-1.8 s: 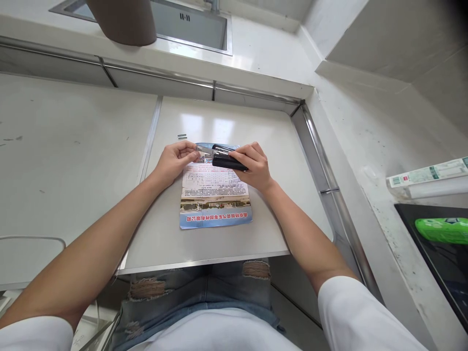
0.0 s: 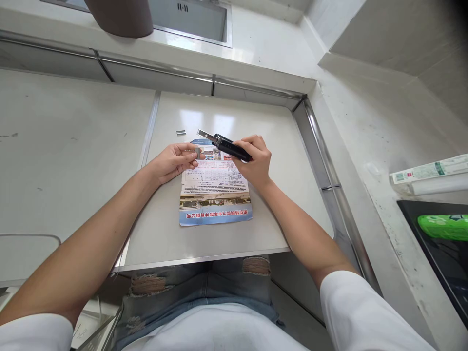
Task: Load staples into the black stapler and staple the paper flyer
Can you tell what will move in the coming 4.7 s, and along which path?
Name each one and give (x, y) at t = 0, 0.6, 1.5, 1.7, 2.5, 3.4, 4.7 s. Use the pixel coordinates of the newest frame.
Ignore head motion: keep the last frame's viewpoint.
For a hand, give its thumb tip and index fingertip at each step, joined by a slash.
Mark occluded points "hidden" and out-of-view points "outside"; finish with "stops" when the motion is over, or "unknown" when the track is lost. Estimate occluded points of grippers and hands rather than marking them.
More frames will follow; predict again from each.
black stapler: (231, 148) (224, 157) (225, 155) (231, 161) stops
silver staple strip: (181, 132) (181, 132) (181, 132) (181, 132) hidden (191, 144) (198, 152)
silver staple strip: hidden hidden hidden (248, 138) hidden (261, 144) (261, 144)
left hand: (200, 156)/(201, 153) (200, 154)/(200, 153) (207, 163)/(206, 161) (187, 139)/(185, 149) (191, 148)/(196, 142) (195, 142)/(196, 144) (209, 156)/(203, 154)
right hand: (229, 155)/(227, 142) (223, 165)/(230, 162) (217, 174)/(209, 170) (248, 140)/(244, 140) (241, 149)/(240, 146) (229, 166)/(224, 153) (229, 167)/(225, 153)

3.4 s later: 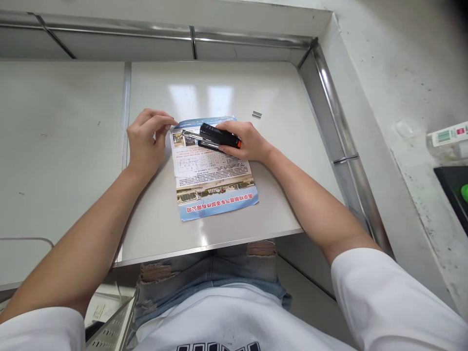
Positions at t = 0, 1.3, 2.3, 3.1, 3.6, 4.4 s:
silver staple strip: (173, 126) (182, 135) hidden hidden hidden hidden
left hand: (173, 122)/(177, 124) (191, 138)/(188, 136) (197, 148)/(194, 147) (198, 147)/(194, 147) (196, 146)/(194, 146) (194, 147)/(195, 148)

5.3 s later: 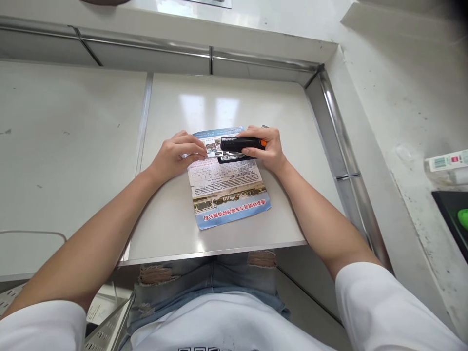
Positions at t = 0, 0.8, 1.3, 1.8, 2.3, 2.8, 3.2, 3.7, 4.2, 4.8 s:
black stapler: (241, 147) (220, 157) (231, 147) (252, 128) (245, 145) (236, 148) (230, 151) (223, 154) stops
blue and white paper flyer: (227, 178) (227, 178) (227, 178) (201, 163) (196, 158) (194, 160) stops
left hand: (205, 155)/(205, 158) (203, 155)/(202, 149) (205, 153)/(206, 144) (187, 145)/(192, 135) (202, 153)/(201, 137) (204, 158)/(211, 146) (215, 178)/(228, 163) (216, 180)/(230, 167) stops
right hand: (242, 151)/(236, 140) (221, 163)/(214, 149) (227, 153)/(228, 140) (250, 130)/(252, 118) (244, 147)/(237, 136) (240, 150)/(226, 136) (235, 154)/(220, 140) (231, 153)/(215, 144) (233, 154)/(214, 143) (233, 157)/(215, 149)

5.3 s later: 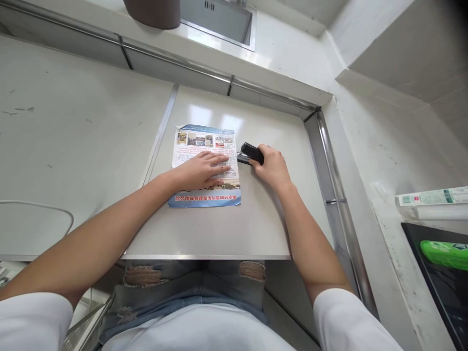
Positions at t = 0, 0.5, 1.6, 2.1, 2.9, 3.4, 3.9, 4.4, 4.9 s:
black stapler: (251, 155) (235, 150) (214, 192) stops
blue and white paper flyer: (205, 167) (205, 170) (234, 182) (238, 183) (251, 189) (250, 188) (250, 187) (251, 186) (240, 185)
left hand: (223, 181)/(232, 171) (198, 132)/(200, 135) (175, 114)/(180, 130) (177, 115)/(181, 132) (180, 117)/(182, 133) (180, 117)/(183, 133) (180, 119)/(182, 133) (181, 118)/(183, 134) (179, 121)/(184, 134)
right hand: (252, 160)/(253, 155) (235, 156)/(238, 153) (248, 160)/(248, 171) (246, 173)/(248, 182) (258, 153)/(259, 140) (258, 152)/(257, 136) (255, 157)/(254, 142) (256, 156)/(261, 140) (248, 153)/(251, 140)

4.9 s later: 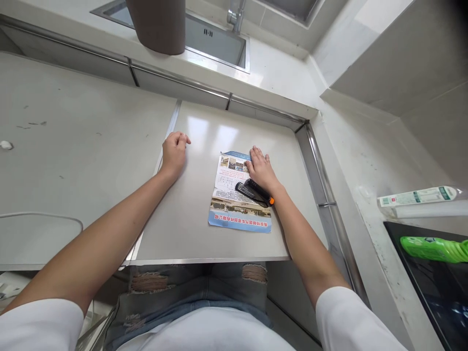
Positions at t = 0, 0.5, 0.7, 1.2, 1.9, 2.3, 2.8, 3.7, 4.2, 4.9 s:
black stapler: (254, 193) (254, 193) (254, 193) (254, 193) (254, 193) (254, 193) (254, 193) (243, 204) (241, 204) (238, 203)
blue and white paper flyer: (241, 191) (207, 197) (206, 200) (202, 198) (218, 203) stops
left hand: (184, 134)/(189, 145) (181, 136)/(187, 145) (183, 137)/(188, 145) (182, 136)/(186, 145) (183, 135)/(182, 147) (183, 131)/(178, 151) (189, 136)/(182, 152) (212, 194)/(217, 193) (216, 201)/(220, 195) (214, 198)/(211, 193)
right hand: (247, 162)/(249, 150) (216, 164)/(217, 149) (208, 164)/(205, 148) (192, 152)/(188, 135) (268, 166)/(269, 178) (267, 165)/(268, 176) (262, 171)/(262, 173) (233, 201)/(233, 194) (231, 202)/(234, 190) (255, 191)/(248, 201)

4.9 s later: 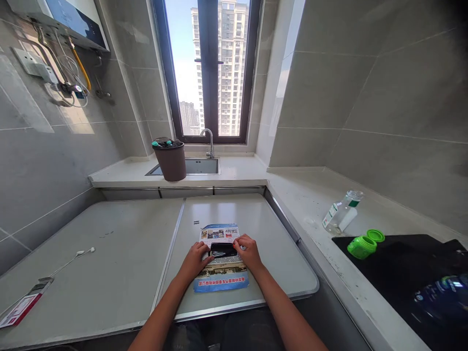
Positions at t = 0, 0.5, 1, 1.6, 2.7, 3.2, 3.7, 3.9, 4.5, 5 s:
left hand: (213, 256)/(210, 254) (211, 255)/(210, 255) (206, 251)/(206, 249) (204, 244)/(207, 239) (213, 260)/(211, 256) (213, 264)/(213, 257) (193, 247)/(187, 258) (187, 251)/(184, 259) (199, 236)/(199, 241) (202, 227)/(204, 220)
right hand: (235, 241)/(234, 250) (225, 253)/(225, 238) (226, 261)/(216, 253) (222, 252)/(216, 248) (215, 265)/(215, 258) (213, 269)/(209, 268) (247, 222)/(246, 221) (248, 219)/(247, 218) (244, 225)/(254, 230) (245, 230)/(257, 234)

